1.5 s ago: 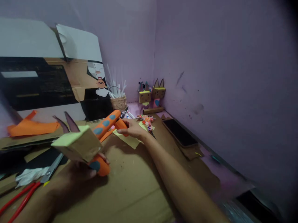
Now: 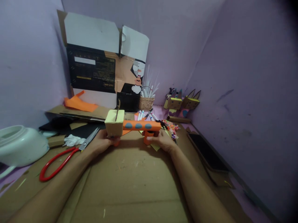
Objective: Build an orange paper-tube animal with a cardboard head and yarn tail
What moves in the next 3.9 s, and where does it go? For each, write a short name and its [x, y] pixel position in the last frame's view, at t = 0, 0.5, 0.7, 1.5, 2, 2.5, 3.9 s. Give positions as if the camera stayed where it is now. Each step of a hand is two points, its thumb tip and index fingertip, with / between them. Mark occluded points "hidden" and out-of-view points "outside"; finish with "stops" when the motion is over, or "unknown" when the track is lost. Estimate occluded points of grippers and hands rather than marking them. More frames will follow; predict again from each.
left hand: [121, 139]/[119, 137] [121, 139]/[119, 135] [121, 140]/[119, 136] [121, 140]/[119, 136] [121, 139]/[120, 137] [120, 143]/[120, 139] [120, 147]/[123, 137]
right hand: [146, 139]/[145, 134] [145, 138]/[147, 133] [146, 138]/[147, 133] [148, 133]/[149, 131] [148, 134]/[147, 130] [146, 138]/[147, 133] [150, 142]/[148, 133]

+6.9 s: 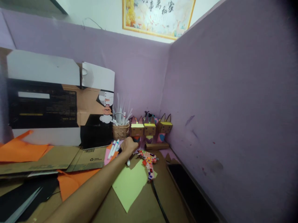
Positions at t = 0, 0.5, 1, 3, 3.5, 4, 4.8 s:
light yellow paper sheet: [130, 183] [130, 183] [130, 183] hidden [122, 181] [78, 212] outside
flattened brown cardboard sheet: [54, 159] [54, 159] [54, 159] [54, 159] [54, 159] [54, 159] [43, 162]
left hand: [137, 142]/[133, 143] [136, 145]/[132, 146] [79, 211]/[85, 209] unknown

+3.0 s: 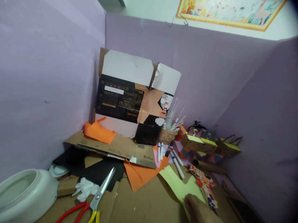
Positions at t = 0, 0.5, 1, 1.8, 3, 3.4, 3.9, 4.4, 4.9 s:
light yellow paper sheet: hidden [184, 195] outside [78, 184] outside stops
long brown cardboard strip: hidden hidden hidden [93, 147] [93, 147] [90, 147] [92, 146] [94, 147] [66, 159]
flattened brown cardboard sheet: [114, 147] [114, 147] [114, 147] [113, 144] [113, 152] [121, 150] [121, 144] [123, 142] [124, 146]

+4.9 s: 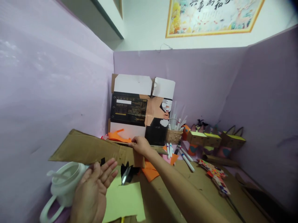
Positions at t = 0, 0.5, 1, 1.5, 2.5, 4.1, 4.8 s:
long brown cardboard strip: [99, 152] [141, 149] [194, 211] outside outside [174, 221] outside
flattened brown cardboard sheet: [137, 145] [137, 148] [137, 152] stops
left hand: [102, 165]/[102, 167] [130, 146]/[130, 150] [173, 182]/[168, 173] [179, 193]/[176, 185] [189, 197]/[180, 186] [169, 185]/[164, 178] [181, 189]/[175, 193]
right hand: [128, 143]/[131, 143] [168, 152]/[155, 161] [194, 200]/[185, 193] [191, 204]/[186, 196] [198, 192]/[197, 202] [183, 199]/[182, 191] outside/[176, 210]

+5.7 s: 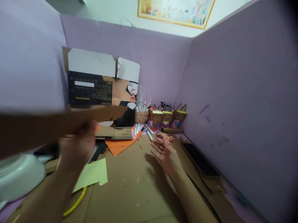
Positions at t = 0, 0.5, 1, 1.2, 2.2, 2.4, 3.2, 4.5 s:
long brown cardboard strip: [137, 174] [142, 176] [145, 171] [141, 171] [129, 167] [130, 167] [141, 148] [155, 159]
right hand: [161, 138]/[155, 140] [147, 151]/[151, 148] [145, 155]/[146, 149] [144, 154]/[144, 148] [138, 168]/[128, 170] [138, 168]/[129, 168] [139, 161]/[139, 151] [162, 140]/[157, 138]

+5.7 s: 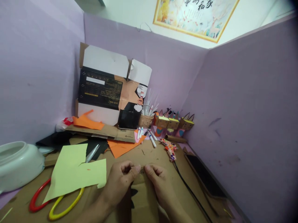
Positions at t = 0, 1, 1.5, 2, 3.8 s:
scissors with red and yellow handles: [74, 177] [74, 177] [74, 177] [74, 177] [110, 146]
long brown cardboard strip: [143, 192] [134, 182] [134, 180] [167, 185] [159, 173]
left hand: [140, 165]/[135, 177] [135, 156]/[132, 154] [134, 156]/[137, 160] [105, 181]/[106, 172] [115, 154]/[113, 140]
right hand: [145, 165]/[146, 177] [132, 181]/[130, 184] [139, 191]/[137, 167] [168, 154]/[163, 150] [156, 163]/[150, 156]

